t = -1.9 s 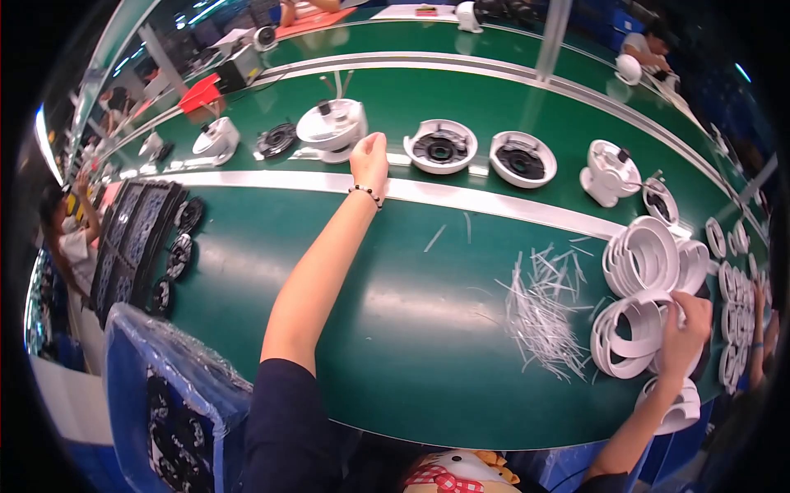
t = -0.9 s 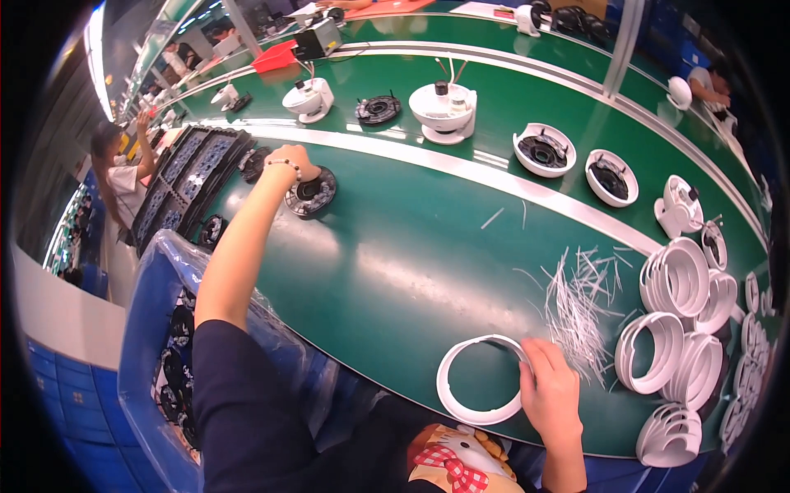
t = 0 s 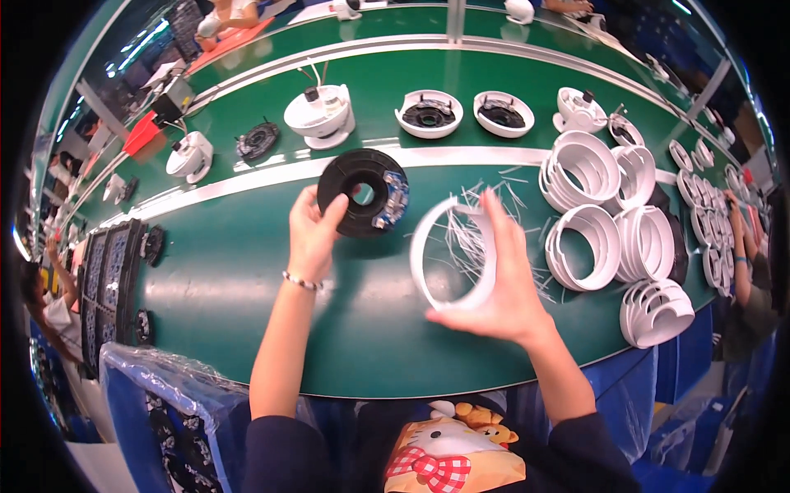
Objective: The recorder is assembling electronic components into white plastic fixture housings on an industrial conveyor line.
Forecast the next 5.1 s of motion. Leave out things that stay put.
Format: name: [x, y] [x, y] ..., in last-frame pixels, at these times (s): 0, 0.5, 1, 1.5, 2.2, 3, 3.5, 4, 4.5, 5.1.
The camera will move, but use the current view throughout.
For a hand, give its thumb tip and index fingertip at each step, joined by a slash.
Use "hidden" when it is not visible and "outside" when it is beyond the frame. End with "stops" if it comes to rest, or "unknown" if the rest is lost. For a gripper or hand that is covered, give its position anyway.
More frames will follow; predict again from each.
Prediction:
white plastic housing ring: [453, 256] [400, 266] [403, 267] [401, 266] [418, 242] [360, 124] [529, 115] stops
black disc with circuit board: [363, 194] [396, 256] [400, 255] [402, 258] [417, 240] [359, 124] [529, 114] stops
black disc with circuit board: [257, 141] [257, 141] [257, 141] [257, 141] [257, 141] [267, 186] [283, 210] stops
white camera base with wires: [190, 157] [190, 157] [190, 157] [190, 157] [190, 157] [190, 157] [190, 157] [190, 157] [315, 131] [363, 128]
left hand: [344, 196]/[337, 186] [348, 219]/[401, 220] [346, 225]/[398, 223] [357, 253]/[402, 231] [379, 176]/[418, 202] [256, 211]/[254, 198] [303, 239]/[302, 210] [539, 442]/[537, 432] [508, 485]/outside [552, 462]/[586, 408]
right hand: [442, 310]/[493, 194] [404, 326]/[446, 192] [406, 325]/[432, 202] [405, 321]/[428, 207] [437, 281]/[424, 262] [361, 150]/[356, 145] [360, 150]/[341, 111] [345, 161]/[335, 138] [335, 172]/[328, 154] [353, 185]/[347, 163]

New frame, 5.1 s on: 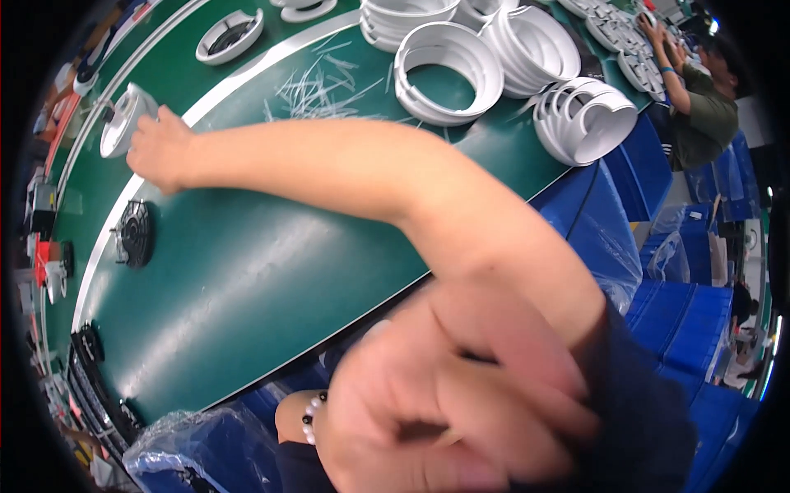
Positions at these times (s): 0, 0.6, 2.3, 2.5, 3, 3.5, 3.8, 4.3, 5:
black disc with circuit board: [135, 233] [135, 233] [135, 233] [124, 246] [117, 241] [107, 232] [116, 215] [164, 215] [160, 214]
white camera base with wires: [127, 121] [115, 134] [118, 70] stops
white plastic housing ring: [448, 71] [448, 71] [448, 71] [438, 69] [253, 257] [245, 271] [210, 246] [180, 207] [187, 215]
left hand: [468, 421]/[488, 294] [352, 438]/[393, 365] [100, 259]/[85, 248] [133, 232]/[116, 221] [122, 239]/[127, 221] [138, 239]/[124, 220] [166, 227]/[145, 202] [140, 239]/[208, 181] [172, 218]/[205, 183]
right hand: [162, 173]/[148, 158] [143, 198]/[127, 188] [495, 118]/[484, 98] [489, 108]/[484, 103] [305, 309]/[303, 300] [316, 301]/[232, 222] [277, 289]/[209, 182] [262, 262]/[191, 120] [259, 270]/[195, 129]

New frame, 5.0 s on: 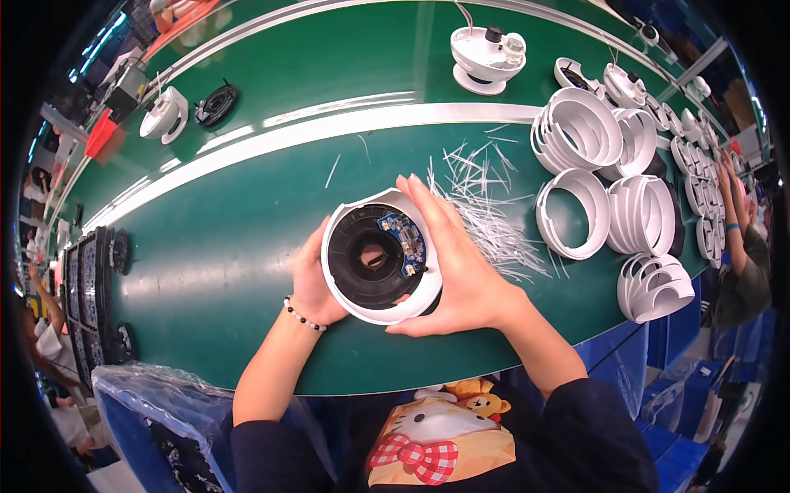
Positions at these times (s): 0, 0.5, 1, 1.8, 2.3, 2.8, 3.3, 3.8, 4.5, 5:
black disc with circuit board: [374, 256] [371, 266] [383, 257] [485, 65] stops
white plastic housing ring: [381, 258] [373, 269] [383, 256] [485, 66] stops
black disc with circuit board: [216, 105] [216, 105] [216, 105] [216, 105] [280, 69] [315, 66] [300, 152] [305, 169] [362, 240] [368, 247]
white plastic housing ring: [574, 213] [574, 213] [574, 213] [572, 217] [572, 217] [434, 328] [402, 294] [398, 290] [372, 235] [368, 246]
left hand: [321, 218]/[371, 207] [295, 219]/[382, 215] [331, 235]/[369, 213] [363, 57]/[347, 47] [270, 76]/[256, 72] [285, 80]/[285, 77] [293, 179]/[269, 157] [328, 205]/[275, 157] [308, 199]/[369, 194] [297, 205]/[373, 197]
right hand: [399, 320]/[417, 176] [404, 325]/[386, 209] [389, 312]/[411, 199] [554, 261]/[559, 247] [566, 257]/[573, 251] [402, 379]/[431, 383] [398, 346]/[393, 253] [387, 334]/[407, 237] [365, 304]/[404, 167] [368, 308]/[390, 189]

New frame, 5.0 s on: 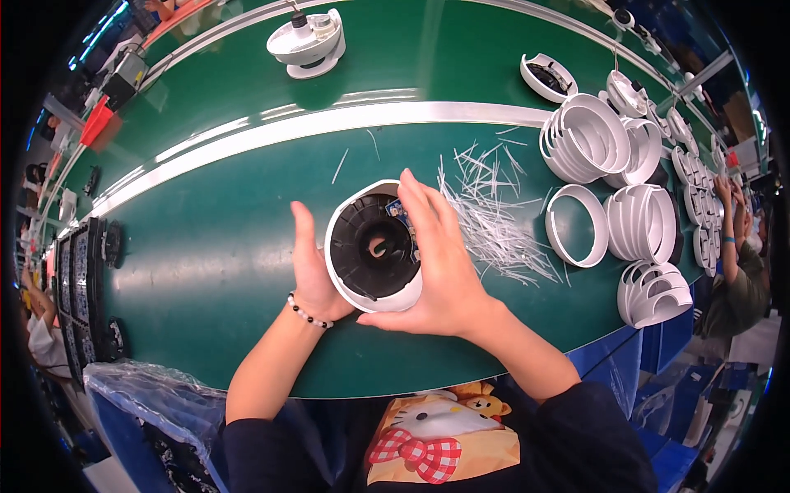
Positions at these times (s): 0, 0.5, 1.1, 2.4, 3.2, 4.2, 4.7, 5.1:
black disc with circuit board: [377, 248] [400, 238] [473, 59] hidden hidden hidden hidden hidden
white plastic housing ring: [377, 246] [397, 236] [442, 72] hidden hidden hidden hidden hidden
white plastic housing ring: [578, 226] [578, 226] [578, 226] [373, 317] [393, 304] [390, 294] [390, 283] [377, 289]
black disc with circuit board: hidden hidden hidden [189, 414] [184, 403] [80, 355] [149, 244] [149, 244]
black disc with circuit board: hidden hidden hidden [233, 411] [224, 412] [120, 413] [175, 280] [175, 280]
left hand: [302, 201]/[382, 195] [351, 230]/[391, 189] [405, 47]/[418, 56] [182, 404]/[174, 414] [180, 405]/[182, 413] [78, 360]/[69, 352] [121, 250]/[111, 264] [132, 418]/[138, 428]
right hand: [374, 310]/[404, 189] [362, 295]/[434, 177] [570, 267]/[588, 240] [407, 364]/[406, 360] [418, 341]/[420, 330] [419, 337]/[420, 331] [418, 329]/[417, 323] [407, 331]/[402, 325]

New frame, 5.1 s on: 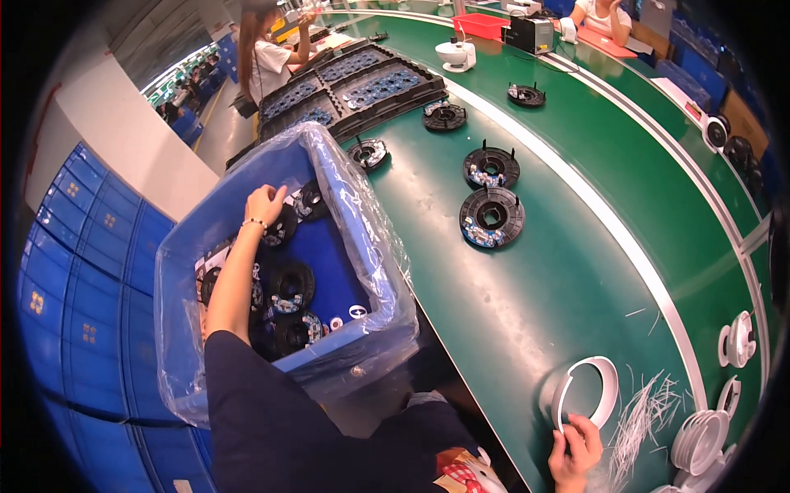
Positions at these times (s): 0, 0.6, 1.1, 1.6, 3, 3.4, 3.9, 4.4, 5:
white plastic housing ring: [585, 394] [578, 397] [577, 399] [579, 400] [582, 400] [575, 398] [574, 402] stops
black disc with circuit board: [310, 200] [309, 209] [272, 114] [442, 147] [431, 143] stops
black disc with circuit board: [278, 224] [282, 239] [256, 167] [409, 164] [427, 182] stops
black disc with circuit board: [290, 286] [290, 286] [290, 286] [290, 286] [317, 292] [316, 290] [273, 189] [562, 208] [564, 189]
black disc with circuit board: [298, 334] [298, 334] [298, 334] [298, 334] [298, 334] [284, 329] [258, 264] [550, 253] [563, 243]
left hand: [284, 188]/[274, 195] [309, 207]/[291, 213] [266, 105]/[271, 118] [433, 140]/[411, 134] [310, 286]/[307, 290] [304, 288]/[290, 286] [258, 182]/[248, 174] [553, 185]/[537, 186] [635, 150]/[624, 137]
right hand: [562, 429]/[569, 424] [545, 431]/[554, 428] [543, 433]/[552, 430] [551, 431]/[557, 426] [555, 433]/[558, 428] [546, 433]/[553, 429] [542, 437]/[551, 433] [540, 437]/[549, 434] [534, 443]/[553, 433]

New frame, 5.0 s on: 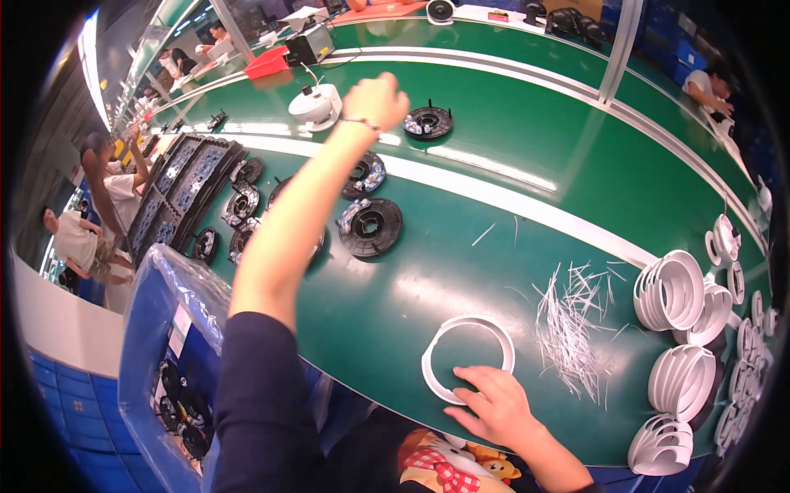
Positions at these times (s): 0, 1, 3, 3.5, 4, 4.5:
white plastic housing ring: [468, 359] [467, 361] [507, 315] [510, 319] [522, 322] [492, 306]
black disc with circuit board: [428, 123] [485, 148] [496, 311] [512, 314] [533, 322] [492, 306]
left hand: [400, 95]/[386, 90] [471, 164]/[471, 141] [476, 262]/[515, 279] [490, 262]/[535, 287] [526, 324]/[551, 293] [481, 278]/[507, 271]
right hand: [455, 409]/[462, 393] [452, 400]/[457, 326] [468, 352]/[545, 291] [481, 360]/[552, 288] [495, 345]/[563, 284] [457, 347]/[519, 289]

